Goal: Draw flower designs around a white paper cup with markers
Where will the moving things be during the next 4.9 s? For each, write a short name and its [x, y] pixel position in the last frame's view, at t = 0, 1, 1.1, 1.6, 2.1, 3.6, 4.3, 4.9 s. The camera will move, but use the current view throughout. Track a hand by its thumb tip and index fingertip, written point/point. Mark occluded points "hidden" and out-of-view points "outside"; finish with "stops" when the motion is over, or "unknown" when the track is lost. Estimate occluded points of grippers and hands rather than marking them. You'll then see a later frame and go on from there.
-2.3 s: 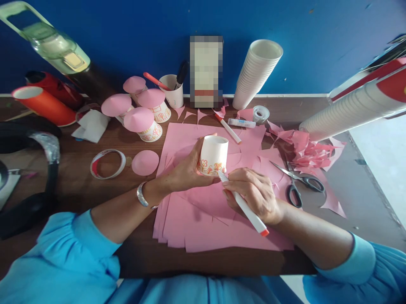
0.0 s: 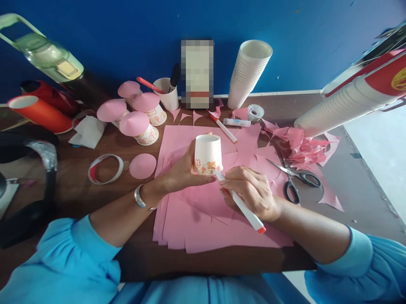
left hand: [219, 181]/[214, 139] [218, 182]/[213, 139] [218, 182]/[213, 139] [220, 181]/[214, 138] [219, 182]/[215, 138] [216, 178]/[213, 138] [222, 178]/[208, 135] [218, 174]/[205, 134]

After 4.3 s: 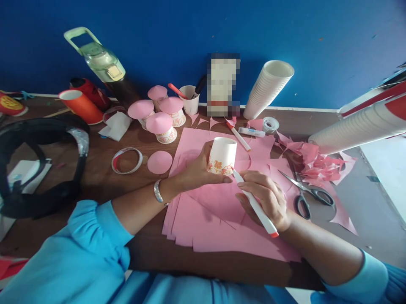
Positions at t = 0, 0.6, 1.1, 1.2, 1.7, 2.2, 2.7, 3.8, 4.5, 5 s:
left hand: [236, 182]/[225, 140] [233, 177]/[222, 139] [231, 172]/[221, 143] [231, 171]/[223, 143] [233, 179]/[232, 151] [231, 178]/[231, 162] [236, 187]/[232, 159] stops
right hand: [239, 191]/[236, 185] [238, 192]/[237, 186] [238, 192]/[236, 187] [237, 192]/[236, 187] [235, 201]/[232, 195] [236, 198]/[234, 192] [239, 194]/[235, 192] stops

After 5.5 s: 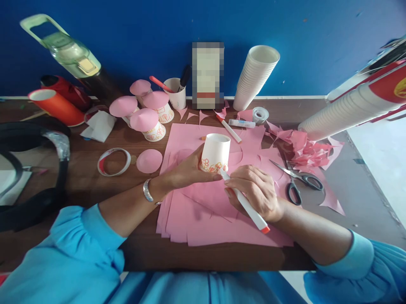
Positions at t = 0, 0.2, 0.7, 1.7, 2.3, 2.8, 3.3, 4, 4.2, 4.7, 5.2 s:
left hand: [227, 181]/[223, 153] [227, 182]/[223, 152] [226, 183]/[224, 152] [226, 183]/[223, 154] [227, 183]/[223, 155] [224, 177]/[221, 156] stops

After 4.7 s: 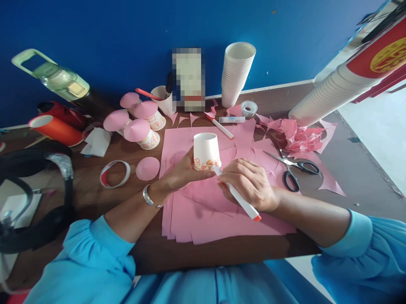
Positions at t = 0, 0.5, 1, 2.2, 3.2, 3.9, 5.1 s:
left hand: [215, 175]/[215, 154] [215, 174]/[215, 153] [216, 175]/[214, 151] [214, 173]/[212, 156] [214, 165]/[213, 149] [212, 168]/[213, 151] [215, 170]/[213, 153]
right hand: [222, 178]/[218, 182] [220, 181]/[217, 185] [221, 180]/[216, 183] [223, 182]/[220, 177] [219, 188]/[216, 184] [221, 181]/[217, 181] [220, 182]/[215, 180]

